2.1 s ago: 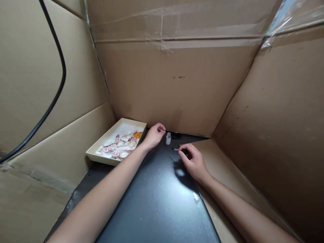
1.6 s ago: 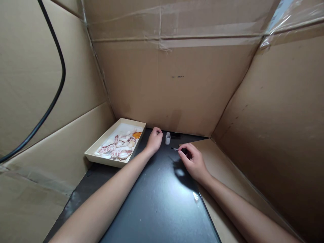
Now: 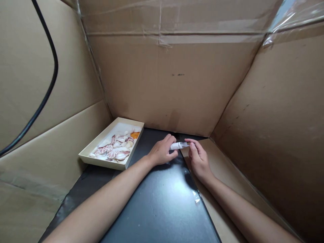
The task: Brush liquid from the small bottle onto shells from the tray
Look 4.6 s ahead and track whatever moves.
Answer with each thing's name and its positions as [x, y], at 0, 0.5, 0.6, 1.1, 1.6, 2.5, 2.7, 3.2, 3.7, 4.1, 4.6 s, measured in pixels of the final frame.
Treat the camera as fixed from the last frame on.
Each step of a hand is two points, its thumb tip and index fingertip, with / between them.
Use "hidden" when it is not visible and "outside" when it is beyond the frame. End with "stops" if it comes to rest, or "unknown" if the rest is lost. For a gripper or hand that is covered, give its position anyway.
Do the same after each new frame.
small clear bottle: [176, 146] [176, 145] [176, 144] [175, 143] [176, 144] [176, 144] [176, 144] [167, 137] stops
left hand: [176, 150]/[176, 147] [176, 149]/[176, 148] [175, 148]/[176, 147] [175, 145]/[176, 143] [175, 148]/[176, 143] [175, 148]/[177, 143] [176, 148]/[176, 143] [167, 142]/[165, 139] [163, 141]/[162, 140] [162, 142]/[164, 137] [172, 150]/[171, 147]
right hand: [192, 143]/[185, 141] [190, 144]/[185, 139] [190, 144]/[185, 139] [191, 144]/[185, 139] [190, 143]/[187, 144] [189, 147]/[187, 143] [191, 143]/[189, 141] [192, 142]/[192, 141] [190, 143]/[189, 143] [191, 143]/[191, 142] [186, 146]/[185, 145]

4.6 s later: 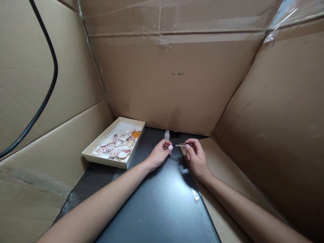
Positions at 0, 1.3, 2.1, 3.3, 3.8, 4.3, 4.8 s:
left hand: [173, 149]/[172, 146] [176, 153]/[177, 151] stops

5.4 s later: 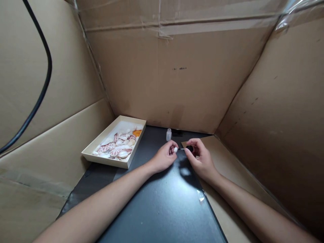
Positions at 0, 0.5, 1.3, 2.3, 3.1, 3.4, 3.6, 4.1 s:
small white shell: [176, 149] [175, 150] [170, 144] [171, 144] stops
left hand: [176, 155]/[178, 150] [176, 154]/[178, 150] [169, 149]/[173, 144] [170, 149]/[173, 145] [173, 149]/[173, 144] [173, 150]/[175, 145] [174, 149]/[175, 145] [177, 149]/[173, 147]
right hand: [187, 149]/[188, 145] [186, 149]/[188, 146] [183, 151]/[186, 148] [181, 155]/[185, 153] [182, 154]/[186, 152] [182, 154]/[186, 152] [182, 154]/[187, 152] [186, 149]/[189, 148]

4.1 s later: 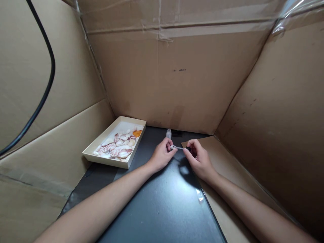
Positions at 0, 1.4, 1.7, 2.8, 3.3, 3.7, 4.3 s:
left hand: [177, 149]/[173, 147] [182, 154]/[174, 151] [182, 155]/[175, 151] [182, 154]/[176, 151] [182, 155]/[176, 151] [181, 155]/[176, 151] [177, 154]/[179, 151]

